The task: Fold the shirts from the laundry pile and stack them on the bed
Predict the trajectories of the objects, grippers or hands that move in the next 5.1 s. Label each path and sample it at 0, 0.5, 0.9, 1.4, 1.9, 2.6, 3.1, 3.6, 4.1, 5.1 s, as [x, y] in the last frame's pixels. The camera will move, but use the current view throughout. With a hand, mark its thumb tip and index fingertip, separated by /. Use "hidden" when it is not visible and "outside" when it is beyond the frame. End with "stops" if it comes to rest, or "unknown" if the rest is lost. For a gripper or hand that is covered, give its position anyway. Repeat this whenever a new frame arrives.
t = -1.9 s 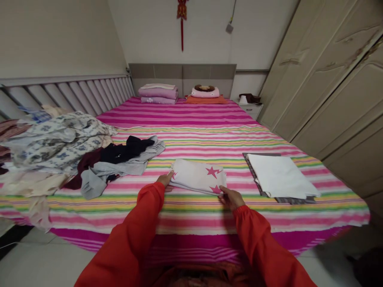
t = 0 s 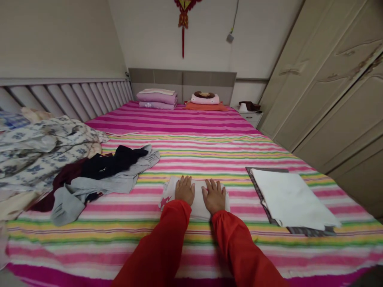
folded light shirt with pink stars: [197, 197] [197, 197] [197, 197] [194, 199] [209, 227] [300, 191] [286, 197] [282, 199] stops
left hand: [192, 184]/[190, 177] [177, 187]/[173, 179] [162, 205]/[160, 194] [174, 216]/[174, 211] [187, 217]/[184, 209] [275, 163]/[270, 161] [255, 198]/[246, 194] [236, 245]/[228, 238] [141, 216]/[138, 216] unknown
right hand: [203, 187]/[206, 180] [216, 194]/[224, 186] [219, 204]/[227, 195] [216, 201]/[222, 207] [243, 257]/[237, 248] [296, 213]/[292, 218] [286, 215]/[283, 215] [257, 230]/[258, 230] [231, 233]/[228, 233] [231, 234]/[227, 233]

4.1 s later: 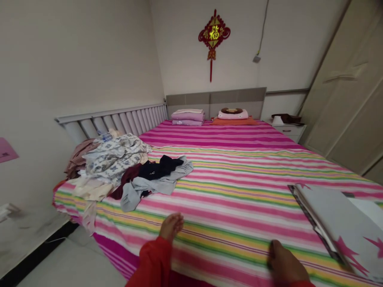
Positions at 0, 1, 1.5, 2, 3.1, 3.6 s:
gray ribbed collared shirt: [154, 184] [154, 184] [159, 183] [201, 200] [225, 239] [243, 260]
right hand: [275, 255]/[272, 253] [275, 255]/[270, 253] [274, 254]/[270, 251] [274, 255]/[270, 251] outside/[233, 255] [294, 261]/[283, 256]

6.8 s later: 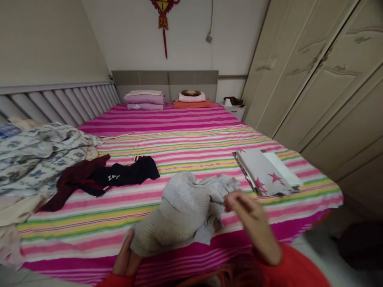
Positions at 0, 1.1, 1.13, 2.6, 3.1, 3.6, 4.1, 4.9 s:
gray ribbed collared shirt: [186, 209] [193, 209] [194, 211] hidden [181, 175] [173, 132] [183, 180] [175, 192]
left hand: [136, 231]/[140, 220] [124, 228]/[127, 217] [123, 230]/[126, 218] unknown
right hand: [226, 204]/[224, 207] [273, 204]/[259, 195] [268, 214]/[255, 203] unknown

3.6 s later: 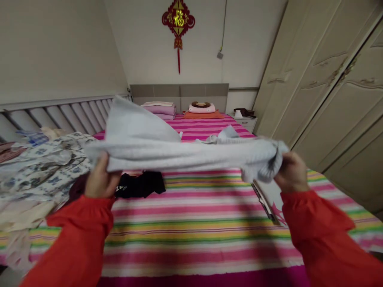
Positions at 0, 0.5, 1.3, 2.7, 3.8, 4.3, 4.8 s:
gray ribbed collared shirt: [183, 151] [189, 198] [181, 211] [182, 210] [184, 207] [190, 212] [186, 211]
left hand: [109, 152]/[118, 147] [142, 213]/[142, 212] [118, 222]/[114, 221] [145, 226]/[144, 219] [146, 238]/[145, 230] [121, 236]/[114, 248] [124, 230]/[122, 228]
right hand: [277, 153]/[275, 148] [239, 220]/[240, 218] [240, 217]/[241, 228] [244, 180]/[243, 181] [234, 229]/[238, 231] [239, 247]/[239, 243] [227, 216]/[228, 211]

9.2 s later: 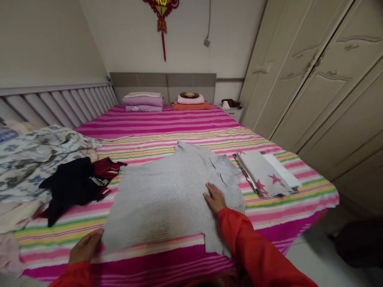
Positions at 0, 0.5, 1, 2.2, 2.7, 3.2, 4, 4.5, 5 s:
gray ribbed collared shirt: [174, 198] [178, 196] [174, 199] [185, 192] [179, 189] stops
left hand: [102, 229]/[100, 232] [115, 223]/[111, 231] [135, 198]/[129, 194] [163, 193]/[161, 186] [162, 195]/[160, 186] [163, 195]/[162, 185] [163, 193]/[162, 187] [139, 165]/[138, 161] [171, 158]/[169, 153]
right hand: [206, 193]/[206, 185] [236, 204]/[240, 196] [237, 219]/[235, 215] [224, 156]/[224, 154] [188, 151]/[193, 144] [181, 150]/[183, 144] [188, 179]/[191, 172] stops

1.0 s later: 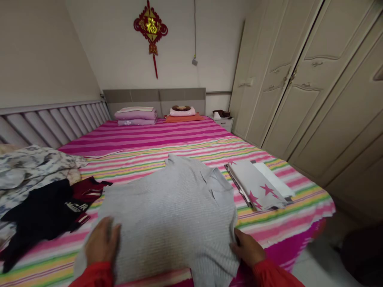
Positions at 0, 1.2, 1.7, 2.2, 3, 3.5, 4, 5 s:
gray ribbed collared shirt: [165, 219] [177, 211] [170, 208] stops
left hand: [117, 224]/[112, 218] [151, 214]/[150, 205] [150, 217]/[148, 206] [151, 217]/[150, 205] [151, 214]/[151, 207] [126, 183]/[126, 179] [160, 174]/[159, 168] [152, 211]/[151, 202]
right hand: [233, 241]/[230, 235] [216, 168]/[216, 165] [179, 164]/[185, 157] [172, 164]/[173, 158] [179, 195]/[182, 187] stops

